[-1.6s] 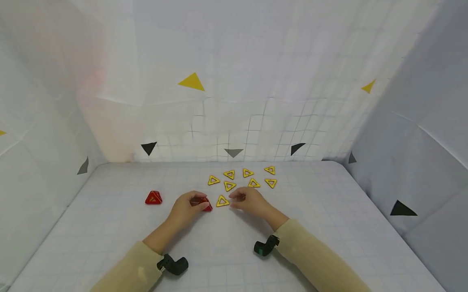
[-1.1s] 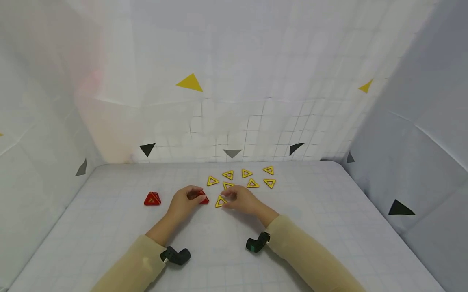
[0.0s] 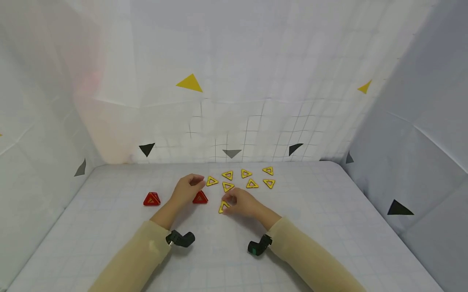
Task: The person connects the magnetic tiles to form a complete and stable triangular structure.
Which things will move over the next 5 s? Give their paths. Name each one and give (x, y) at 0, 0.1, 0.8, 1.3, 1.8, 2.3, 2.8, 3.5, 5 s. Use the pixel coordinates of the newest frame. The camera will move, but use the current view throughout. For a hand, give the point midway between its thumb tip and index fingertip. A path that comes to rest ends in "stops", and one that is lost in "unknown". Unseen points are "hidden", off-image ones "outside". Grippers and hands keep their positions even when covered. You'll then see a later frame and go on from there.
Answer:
yellow and red triangular magnetic tile: (223, 208) (224, 209) (234, 220) (237, 223) (240, 225) (245, 225) (246, 227) (240, 234) (235, 233)
yellow and red triangular magnetic tile: (211, 182) (211, 182) (212, 180) (211, 181) (207, 181) (202, 183) (212, 211) (222, 234) (224, 235)
left hand: (209, 181) (210, 179) (216, 179) (216, 181) (211, 181) (207, 182) (218, 211) (228, 235) (229, 236)
right hand: (227, 207) (228, 209) (237, 220) (241, 223) (243, 225) (248, 225) (249, 227) (243, 233) (238, 234)

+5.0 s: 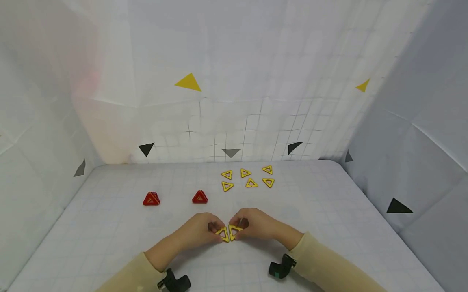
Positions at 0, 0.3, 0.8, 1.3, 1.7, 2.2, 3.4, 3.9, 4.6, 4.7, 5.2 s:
yellow and red triangular magnetic tile: (234, 232) (234, 232) (234, 232) (234, 232) (236, 232) (240, 231) (253, 230) (254, 228) stops
yellow and red triangular magnetic tile: (223, 234) (224, 234) (223, 233) (225, 233) (226, 233) (231, 232) (242, 230) (244, 229) stops
yellow and red triangular magnetic tile: (227, 187) (227, 187) (227, 187) (227, 187) (227, 187) (227, 187) (227, 187) (227, 186) (228, 195) (229, 198) (225, 211)
left hand: (228, 235) (228, 235) (228, 235) (229, 234) (231, 234) (231, 228) (233, 184) (232, 184) (237, 197) (237, 200) (234, 213)
right hand: (238, 233) (238, 232) (237, 232) (238, 232) (240, 232) (244, 231) (256, 230) (258, 229) stops

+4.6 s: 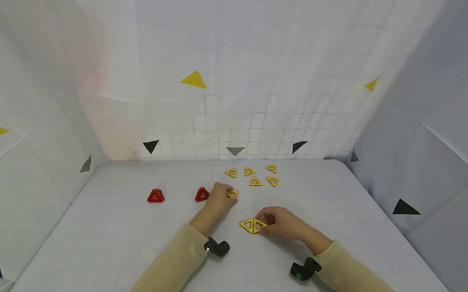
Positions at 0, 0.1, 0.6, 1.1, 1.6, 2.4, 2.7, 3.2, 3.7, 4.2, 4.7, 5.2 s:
yellow and red triangular magnetic tile: (258, 225) (258, 225) (257, 224) (253, 224) (250, 223) (247, 223) (247, 223) (247, 224) (247, 224) (245, 223) stops
yellow and red triangular magnetic tile: (248, 225) (248, 225) (247, 224) (244, 222) (241, 220) (238, 220) stops
yellow and red triangular magnetic tile: (233, 194) (233, 197) (230, 209) (225, 217) (225, 221) (231, 223) stops
left hand: (240, 195) (241, 198) (238, 211) (233, 220) (231, 225) (232, 228) (236, 224) stops
right hand: (262, 226) (262, 225) (261, 225) (257, 224) (254, 223) (251, 223) (251, 224) (252, 225) (251, 225) stops

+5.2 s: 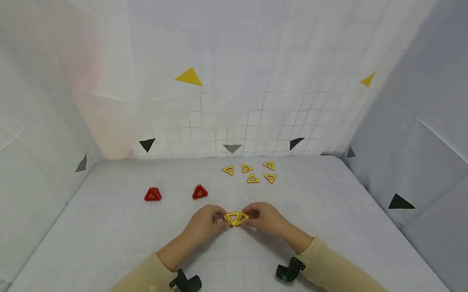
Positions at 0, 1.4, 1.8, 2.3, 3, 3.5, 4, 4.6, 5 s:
yellow and red triangular magnetic tile: (242, 218) (236, 218) (236, 220) (235, 221) (236, 217) (237, 220) (236, 221) (232, 224) (231, 224)
right hand: (246, 219) (241, 216) (240, 216) (240, 217) (254, 199) (270, 185) (275, 179) stops

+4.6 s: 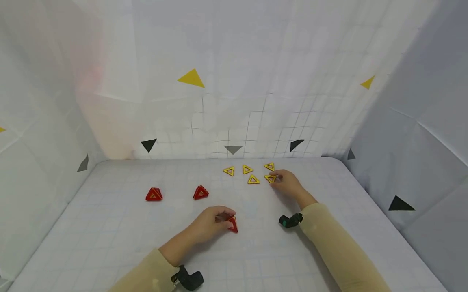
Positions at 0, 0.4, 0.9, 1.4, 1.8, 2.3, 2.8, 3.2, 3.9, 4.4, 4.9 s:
yellow and red triangular magnetic tile: (271, 178) (272, 181) (272, 185) (270, 186) (268, 187) (268, 190) (268, 195) (263, 207) (247, 219) (242, 221) (240, 221)
right hand: (275, 180) (275, 182) (278, 186) (276, 187) (273, 186) (272, 189) (272, 195) (267, 207) (250, 220) (245, 221) (243, 223)

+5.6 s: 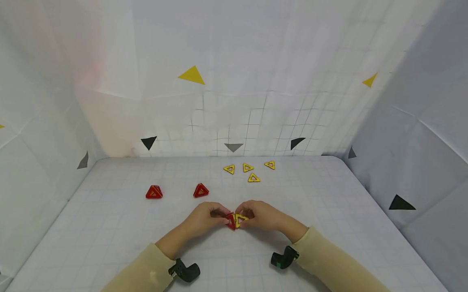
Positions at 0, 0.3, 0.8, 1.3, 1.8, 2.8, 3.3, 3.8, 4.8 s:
yellow and red triangular magnetic tile: (231, 221) (231, 220) (231, 221) (231, 221) (230, 221) (229, 220) (230, 220) (230, 220) (236, 210)
yellow and red triangular magnetic tile: (240, 220) (240, 219) (239, 218) (237, 217) (235, 216) (233, 217) (233, 217) (234, 216) (239, 208)
right hand: (243, 220) (243, 220) (243, 220) (241, 219) (239, 219) (238, 220) (238, 220) (238, 219) (261, 191)

